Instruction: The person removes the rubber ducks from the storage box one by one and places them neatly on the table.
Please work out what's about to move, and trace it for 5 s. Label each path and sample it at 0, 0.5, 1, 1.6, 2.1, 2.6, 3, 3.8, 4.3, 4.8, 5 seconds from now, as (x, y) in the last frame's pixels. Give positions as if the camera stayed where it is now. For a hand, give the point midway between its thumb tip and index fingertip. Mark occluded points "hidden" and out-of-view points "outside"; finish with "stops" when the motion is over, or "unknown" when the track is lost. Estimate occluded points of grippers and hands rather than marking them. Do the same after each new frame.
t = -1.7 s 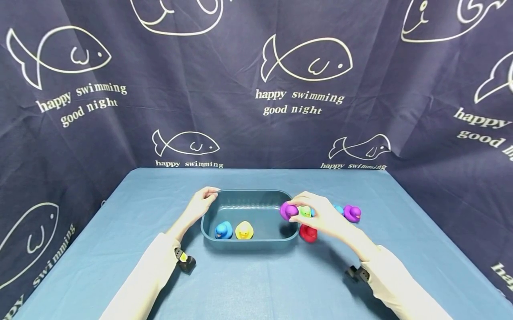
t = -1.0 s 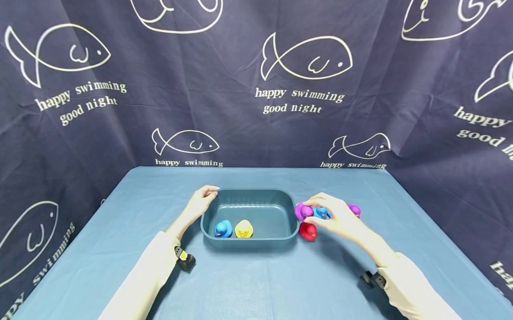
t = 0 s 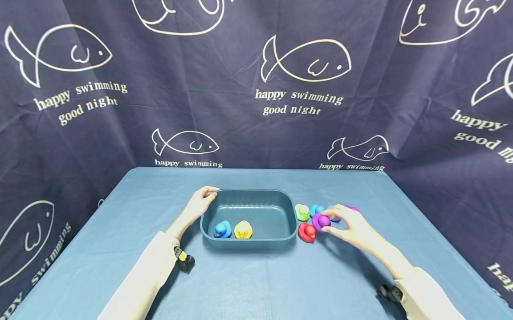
purple rubber duck: (321, 222) (325, 229) stops
right hand: (328, 225) (333, 230) (334, 232) (332, 234) (332, 231) (324, 223) (306, 216) (272, 217) (256, 221) (245, 224) (244, 226)

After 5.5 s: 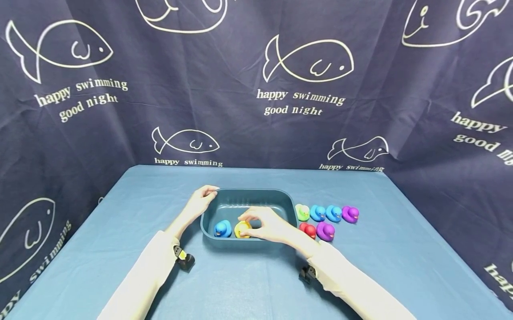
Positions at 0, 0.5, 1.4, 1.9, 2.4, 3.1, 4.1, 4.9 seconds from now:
yellow rubber duck: (243, 230) (243, 231) (244, 231) (245, 231) (246, 231) (247, 228) (263, 220) (284, 216)
right hand: (245, 229) (245, 231) (247, 231) (248, 230) (249, 232) (250, 228) (268, 221) (288, 218)

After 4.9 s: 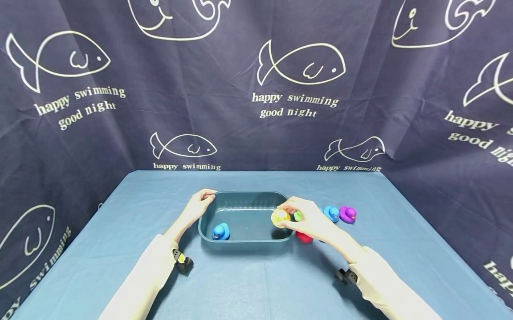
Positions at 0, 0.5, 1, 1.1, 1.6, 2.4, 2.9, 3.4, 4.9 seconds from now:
yellow rubber duck: (281, 218) (287, 217) (296, 217) (297, 218) (305, 219) (317, 222) (325, 223) (333, 223) (340, 232)
right hand: (284, 219) (292, 217) (299, 219) (301, 219) (311, 221) (323, 223) (332, 223) (341, 223) (349, 232)

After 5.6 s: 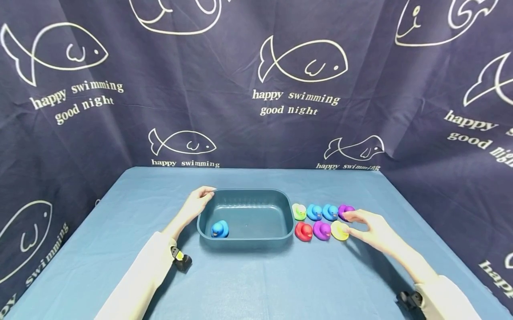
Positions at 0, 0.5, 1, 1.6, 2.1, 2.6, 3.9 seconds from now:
right hand: (349, 226) (343, 218) (330, 216) (303, 212) (278, 214) (261, 216) (223, 224)

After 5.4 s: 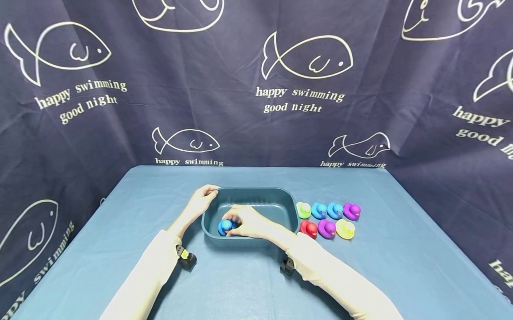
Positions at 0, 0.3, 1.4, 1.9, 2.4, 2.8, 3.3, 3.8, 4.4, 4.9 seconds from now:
blue rubber duck: (226, 228) (226, 228) (241, 221) (253, 216) (270, 213) (281, 214) (296, 211) (309, 212) (324, 216) (335, 218)
right hand: (229, 229) (228, 230) (243, 222) (255, 216) (272, 214) (285, 214) (301, 211) (315, 212) (331, 216) (343, 218)

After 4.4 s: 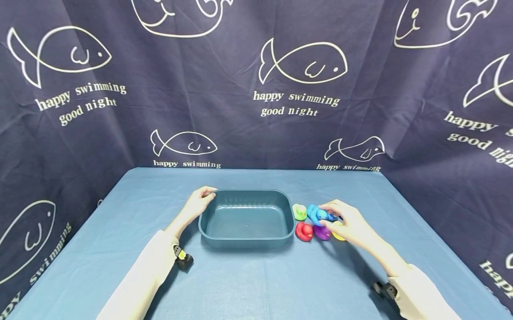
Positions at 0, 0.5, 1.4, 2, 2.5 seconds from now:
blue rubber duck: (319, 217) (330, 219) (352, 221) (358, 229) (359, 232)
right hand: (326, 217) (338, 219) (361, 223) (365, 228) (367, 233)

